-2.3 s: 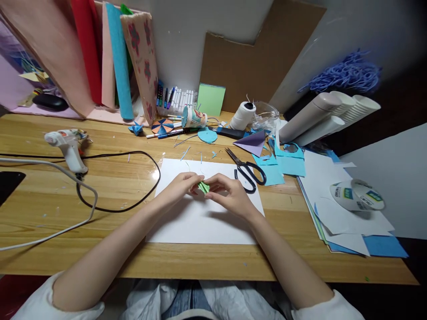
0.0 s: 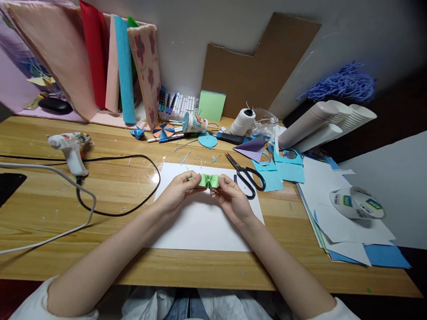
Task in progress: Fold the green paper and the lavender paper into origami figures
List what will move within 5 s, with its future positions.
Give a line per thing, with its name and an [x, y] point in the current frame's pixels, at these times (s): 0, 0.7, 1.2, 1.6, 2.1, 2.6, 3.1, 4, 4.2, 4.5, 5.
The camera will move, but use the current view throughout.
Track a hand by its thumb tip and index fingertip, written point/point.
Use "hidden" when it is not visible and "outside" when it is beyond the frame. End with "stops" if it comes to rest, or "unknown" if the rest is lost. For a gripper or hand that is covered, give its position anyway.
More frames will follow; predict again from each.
light green origami figure: [209, 181] [211, 181] [212, 183] [210, 183] [209, 180] [215, 185] [213, 187] [213, 185] [222, 197] [218, 205] [204, 184]
left hand: [204, 174]/[200, 184] [205, 181]/[205, 187] [207, 178]/[212, 183] [206, 177]/[207, 184] [201, 173]/[205, 177] [211, 187]/[206, 200] [212, 191]/[211, 200] [216, 195]/[211, 197] [220, 199]/[214, 211] [218, 192]/[211, 197] [207, 182]/[201, 189]
right hand: [219, 178]/[217, 185] [220, 180]/[219, 182] [221, 182]/[215, 183] [217, 182]/[215, 182] [220, 177]/[220, 184] [223, 180]/[224, 184] [221, 179]/[220, 187] [221, 174]/[224, 189] [225, 177]/[234, 191] [214, 182]/[222, 195] [209, 184]/[211, 191]

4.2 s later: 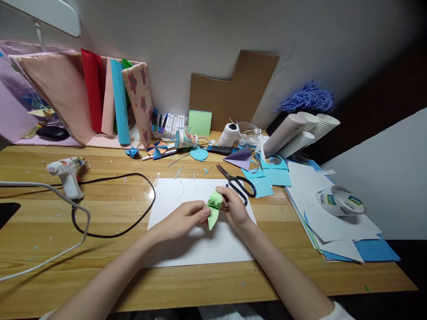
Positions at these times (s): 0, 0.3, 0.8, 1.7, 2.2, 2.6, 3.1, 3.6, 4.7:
light green origami figure: [214, 207] [211, 216] [197, 197] [201, 198] [196, 196] [198, 198] [197, 197] [197, 196] [195, 194]
left hand: [212, 209]/[208, 222] [210, 203]/[204, 209] [199, 195]/[194, 201] [204, 200]/[204, 195] [200, 196]/[197, 194] [202, 199]/[198, 196] [202, 198]/[197, 195] [202, 199]/[198, 195] [198, 197]/[196, 192]
right hand: [216, 188]/[226, 201] [206, 194]/[214, 205] [202, 196]/[204, 203] [204, 196]/[204, 200] [207, 197]/[206, 196] [209, 201]/[207, 201] [210, 200]/[206, 201] [211, 202]/[209, 200] [212, 199]/[206, 197]

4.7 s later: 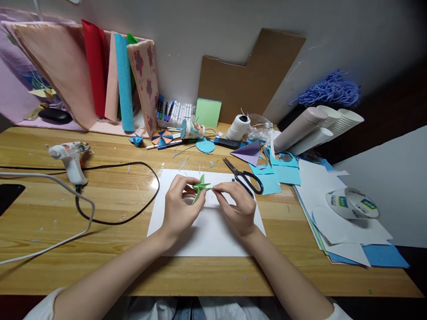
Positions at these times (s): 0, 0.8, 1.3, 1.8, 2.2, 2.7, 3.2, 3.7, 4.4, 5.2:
light green origami figure: [201, 187] [205, 191] [204, 191] [202, 188] [202, 187] [204, 189] [206, 190] [203, 182] [207, 193] [135, 153]
left hand: [204, 190]/[202, 184] [212, 193]/[208, 191] [210, 192]/[205, 189] [205, 191]/[203, 187] [205, 192]/[204, 185] [206, 194]/[205, 186] [207, 196]/[207, 188] [206, 185]/[198, 175] [201, 181]/[203, 188] unknown
right hand: [218, 193]/[213, 191] [216, 192]/[214, 189] [219, 194]/[216, 193] [215, 194]/[213, 194] [214, 193]/[213, 193] [214, 189]/[214, 189] [216, 189]/[217, 192] [221, 179]/[220, 176] [212, 192]/[211, 188] [146, 147]/[146, 149]

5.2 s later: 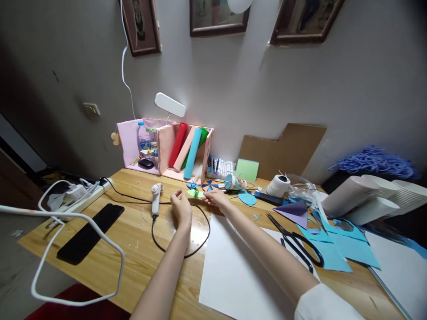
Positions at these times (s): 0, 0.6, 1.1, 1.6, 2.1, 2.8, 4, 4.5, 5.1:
lavender folded paper: [295, 213] [295, 213] [295, 213] [295, 213] [295, 209] [294, 210] [257, 240] [259, 240] [258, 264]
right hand: [203, 191]/[202, 192] [202, 189]/[202, 189] [251, 232]/[245, 235] [320, 241]/[309, 239] [325, 234]/[314, 230] [320, 224]/[318, 217] [284, 238]/[281, 261] [282, 240]/[277, 238] [274, 248]/[267, 251]

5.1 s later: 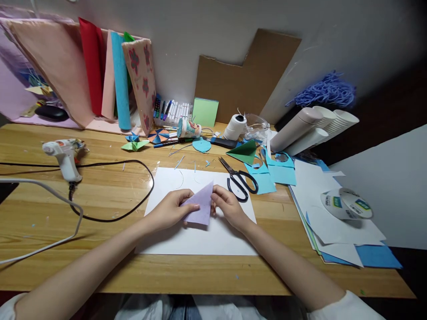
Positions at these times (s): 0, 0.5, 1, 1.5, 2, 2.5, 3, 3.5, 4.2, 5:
lavender folded paper: [202, 206] [204, 218] [206, 206] [196, 193] [194, 190] [193, 202] [201, 201] [204, 197] [201, 203] [199, 208]
left hand: [202, 206]/[196, 209] [206, 216]/[203, 220] [209, 227]/[207, 189] [189, 189]/[198, 190] [187, 189]/[192, 177] [190, 199]/[197, 189] [197, 198]/[205, 195] [199, 199]/[200, 206] stops
right hand: [212, 193]/[207, 196] [214, 190]/[218, 207] [219, 186]/[216, 199] [213, 194]/[206, 180] [206, 207]/[198, 197] [204, 214]/[198, 212] [206, 199]/[208, 205] [205, 198]/[208, 196] [207, 199]/[213, 196] [205, 199]/[212, 197]

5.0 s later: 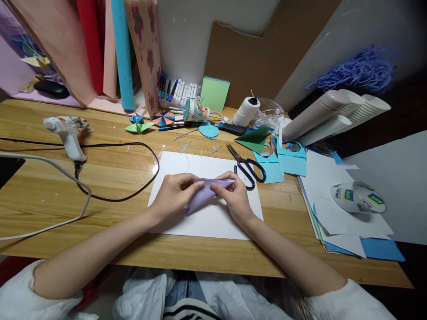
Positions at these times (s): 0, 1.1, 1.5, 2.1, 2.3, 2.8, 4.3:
lavender folded paper: [204, 193] [203, 191] [202, 191] [203, 191] [204, 194] [210, 193] [208, 184]
left hand: [204, 184]/[203, 190] [199, 180]/[201, 185] [199, 178]/[201, 184] [200, 177]/[199, 183] [203, 179]/[202, 187] [206, 185]/[204, 195] [202, 175]/[199, 183]
right hand: [212, 184]/[218, 182] [217, 180]/[215, 179] [223, 174]/[219, 183] [231, 174]/[219, 183] [219, 179]/[218, 186] [212, 183]/[209, 185] [201, 202]/[197, 203]

